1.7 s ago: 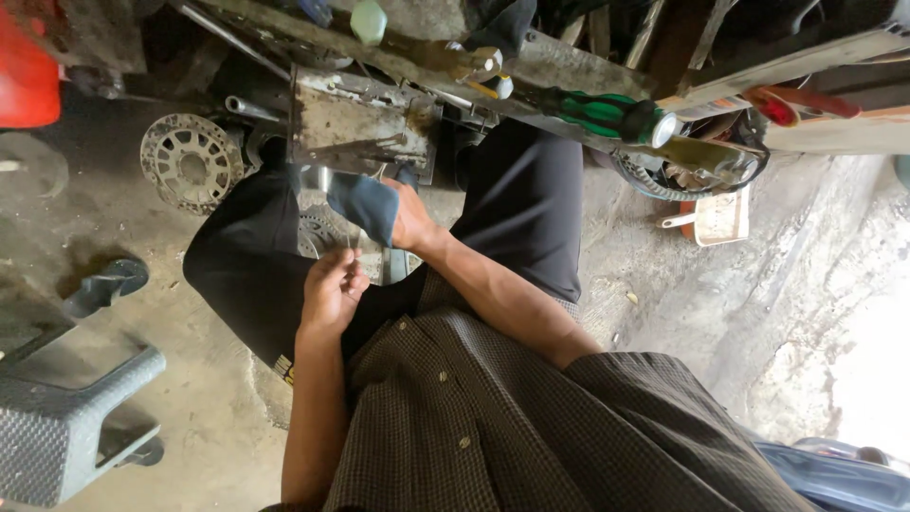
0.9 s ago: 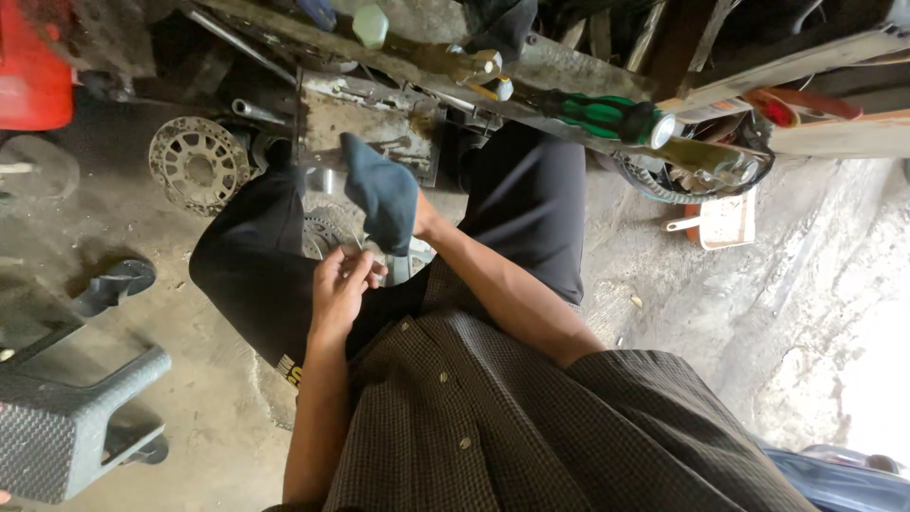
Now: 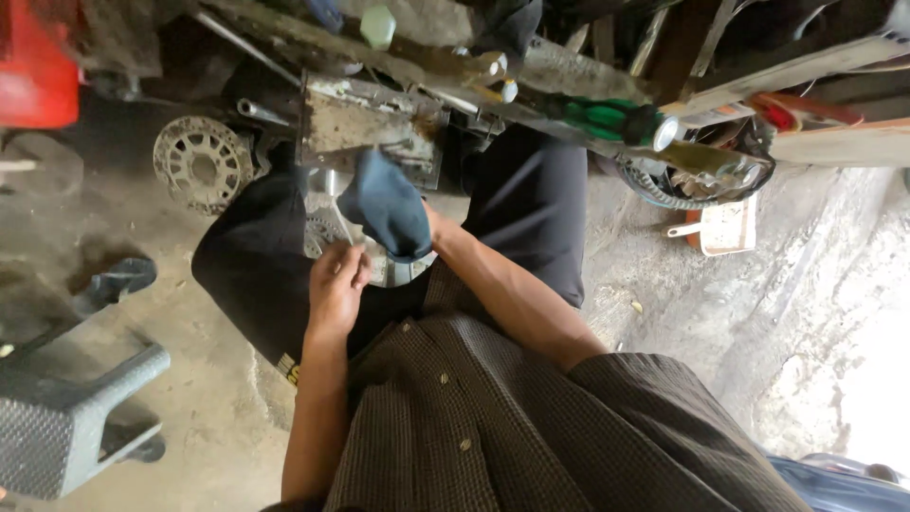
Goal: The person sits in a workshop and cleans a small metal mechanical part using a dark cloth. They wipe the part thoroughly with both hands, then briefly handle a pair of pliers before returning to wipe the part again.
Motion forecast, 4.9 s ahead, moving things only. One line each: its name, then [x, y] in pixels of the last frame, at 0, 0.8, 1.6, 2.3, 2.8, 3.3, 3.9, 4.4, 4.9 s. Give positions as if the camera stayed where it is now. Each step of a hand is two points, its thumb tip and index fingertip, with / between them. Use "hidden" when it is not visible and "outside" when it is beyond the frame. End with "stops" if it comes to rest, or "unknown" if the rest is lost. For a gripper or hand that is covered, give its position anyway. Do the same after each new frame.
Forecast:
dark blue cloth: [387, 203] [389, 196] [400, 204] [397, 202] [392, 204] [378, 217] [383, 235] [371, 236] [365, 236]
small thin hex key: [343, 228] [372, 236] [376, 223] [378, 228] [374, 236] hidden hidden hidden [287, 238]
left hand: [356, 252]/[362, 253] [381, 237]/[383, 241] [374, 242]/[382, 241] [375, 244]/[382, 244] [378, 244]/[383, 246] [385, 248]/[385, 249] [342, 234]/[336, 229] [345, 226]/[340, 225] [296, 224]/[297, 230]
right hand: [375, 214]/[367, 205] [371, 201]/[364, 191] [379, 200]/[366, 180] [383, 201]/[376, 194] [384, 219]/[373, 207] [366, 235]/[366, 224] [374, 247]/[364, 239] [355, 247]/[347, 238] [358, 250]/[346, 239]

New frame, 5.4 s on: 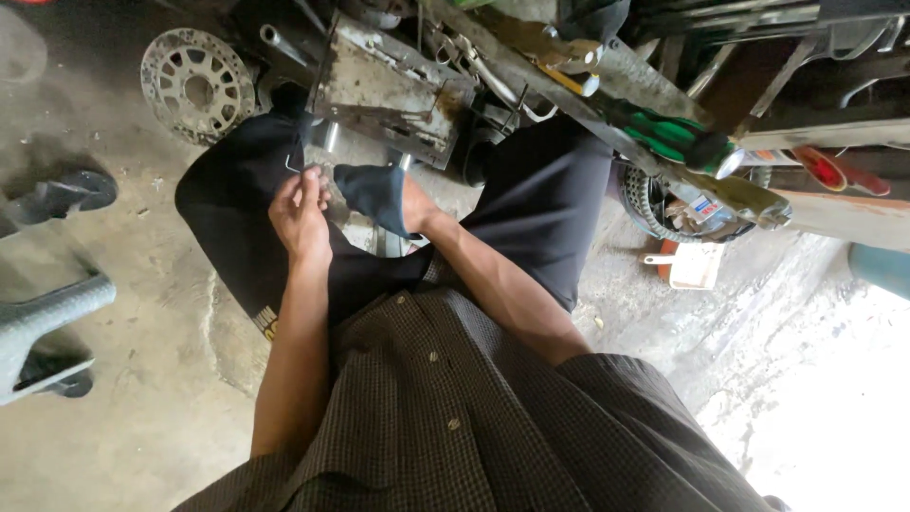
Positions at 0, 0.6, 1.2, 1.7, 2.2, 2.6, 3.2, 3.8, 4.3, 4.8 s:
dark blue cloth: [371, 195] [370, 200] [384, 179] [389, 177] [406, 158] [384, 182] [392, 192] [374, 199] [396, 182] [400, 157]
small thin hex key: [296, 169] [302, 169] [303, 167] [351, 180] [354, 181] hidden hidden hidden hidden hidden
left hand: [311, 175]/[318, 173] [321, 179]/[326, 179] [315, 181]/[325, 177] [355, 193]/[354, 187] [359, 192]/[354, 188] [351, 191]/[348, 187] [342, 188]/[346, 186] [359, 170]/[352, 164] [346, 171]/[347, 170] [334, 183]/[343, 184]
right hand: [361, 208]/[352, 194] [362, 217]/[350, 195] [369, 190]/[364, 178] [378, 192]/[370, 168] [384, 173]/[385, 154] [373, 192]/[369, 182] [375, 204]/[366, 185] [371, 210]/[367, 189] [384, 186]/[378, 175] [399, 145]/[392, 141]

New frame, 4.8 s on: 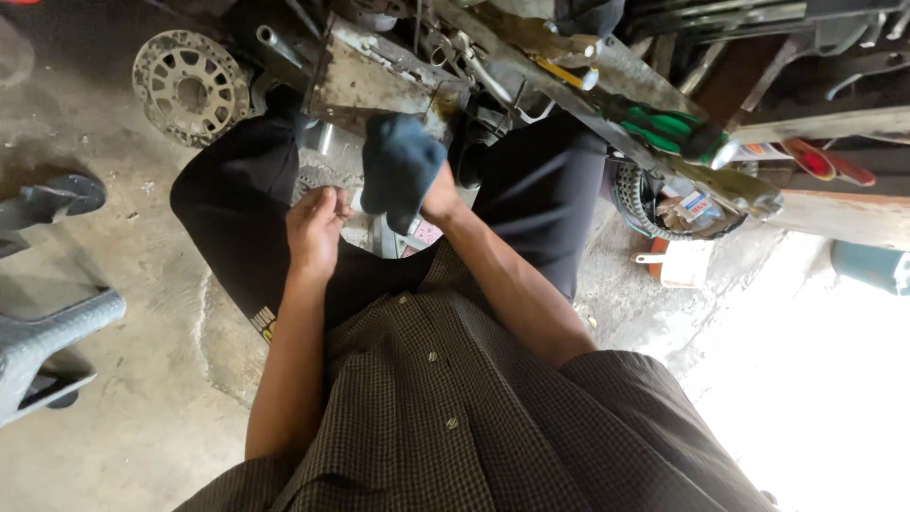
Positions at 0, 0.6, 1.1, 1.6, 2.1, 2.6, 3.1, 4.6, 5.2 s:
dark blue cloth: [398, 168] [398, 181] [414, 162] [413, 172] [402, 182] [390, 199] [385, 206] [377, 207] [375, 213]
small thin hex key: hidden [374, 188] [388, 188] [378, 181] [374, 190] [344, 184] [353, 189] [335, 200] [306, 191]
left hand: [333, 194]/[342, 194] [367, 194]/[374, 202] [376, 206]/[380, 203] [376, 210]/[367, 191] [376, 206]/[366, 204] [326, 182]/[333, 165] [347, 200]/[347, 189] [345, 197]/[341, 185] [320, 189]/[326, 188]
right hand: [398, 156]/[391, 152] [381, 173]/[379, 180] [401, 139]/[393, 145] [401, 138]/[390, 149] [379, 204]/[375, 183] [377, 202]/[365, 194] [377, 213]/[369, 201] [369, 216]/[356, 199] [376, 226]/[365, 209]

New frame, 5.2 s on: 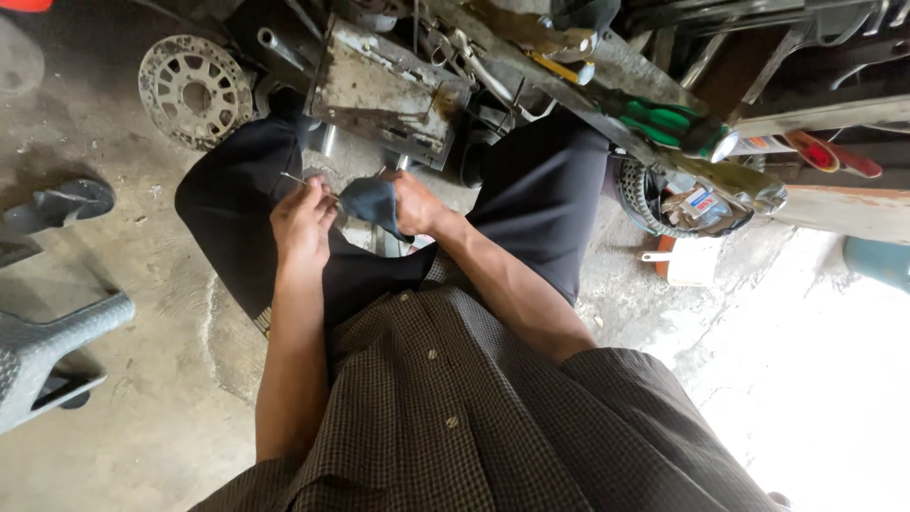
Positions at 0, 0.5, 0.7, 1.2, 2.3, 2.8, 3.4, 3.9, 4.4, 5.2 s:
dark blue cloth: [370, 202] [391, 177] [388, 189] [407, 192] [296, 53] [274, 54] stops
small thin hex key: [300, 181] [331, 190] [344, 194] [376, 203] [314, 165] [372, 183] [457, 208] [508, 201] [502, 191] [861, 298]
hex key set in dark holder: hidden hidden outside outside outside outside outside [769, 18] outside [712, 20]
left hand: [314, 178]/[320, 177] [357, 196]/[350, 199] [370, 209]/[362, 213] [373, 205]/[373, 200] [325, 168]/[330, 158] [330, 173]/[333, 163] [461, 217]/[463, 197] [723, 61]/outside [716, 39]/outside [686, 11]/outside
right hand: [371, 216]/[360, 199] [378, 192]/[369, 176] [380, 206]/[376, 188] [394, 199]/[388, 184] [335, 24]/[334, 10] [284, 42]/[294, 33] [472, 213]/[476, 208] [529, 228]/[529, 227] [527, 217]/[526, 216] [901, 369]/[876, 338]

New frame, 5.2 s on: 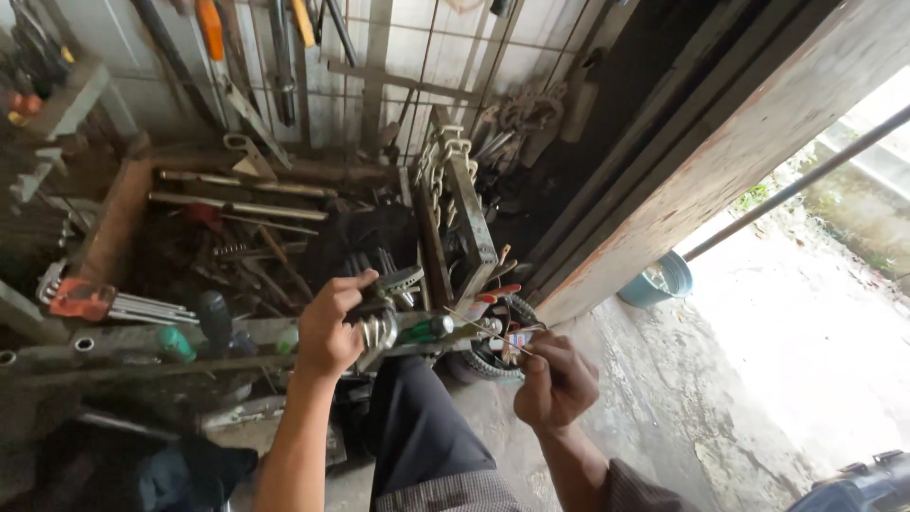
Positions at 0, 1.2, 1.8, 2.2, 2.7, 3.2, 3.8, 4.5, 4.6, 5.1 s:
small thin hex key: [505, 343] [478, 323] [481, 323] [481, 323] [471, 331] [477, 325] [486, 319] [479, 323] [475, 323] [469, 324]
hex key set in dark holder: [377, 304] [396, 305] [397, 311] [401, 316] [393, 315] [401, 319] [409, 311] [413, 337] [415, 336] [429, 346]
left hand: [368, 307]/[355, 296] [400, 305]/[375, 307] [407, 322]/[376, 316] [401, 303]/[384, 314] [400, 307]/[374, 314] [413, 310]/[384, 314] [427, 321]/[389, 308] [407, 343]/[404, 338] [408, 343]/[407, 338] [430, 363]/[424, 349]
right hand: [543, 352]/[532, 348] [510, 341]/[513, 335] [517, 349]/[519, 342] [519, 347]/[521, 341] [507, 351]/[507, 344] [512, 345]/[511, 340] [521, 335]/[517, 331] [506, 351]/[510, 338] [497, 353]/[503, 339] [490, 348]/[488, 340]

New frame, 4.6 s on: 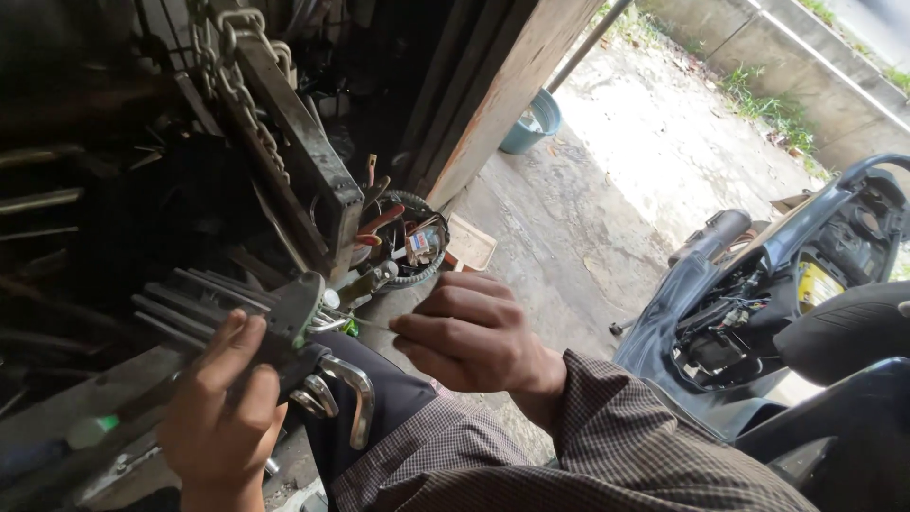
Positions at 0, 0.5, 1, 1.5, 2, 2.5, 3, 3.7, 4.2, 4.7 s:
hex key set in dark holder: [283, 341] [310, 348] [313, 351] [204, 219] [250, 223] [296, 256] [299, 251] [302, 242] [310, 234] [310, 234]
left hand: [278, 356]/[269, 366] [319, 371]/[298, 374] [312, 382]/[301, 382] [237, 231]/[174, 199] [251, 252]/[243, 200] [293, 278]/[298, 199] [304, 282]/[281, 186] [304, 281]/[306, 207] [50, 311]/[36, 277] [150, 365]/[151, 340]
right hand: [397, 345]/[398, 328] [385, 346]/[379, 330] [367, 317]/[353, 320] [342, 450]/[336, 436] [331, 449]/[332, 424] [341, 450]/[341, 426] [340, 445]/[340, 424] [351, 428]/[349, 410] stops

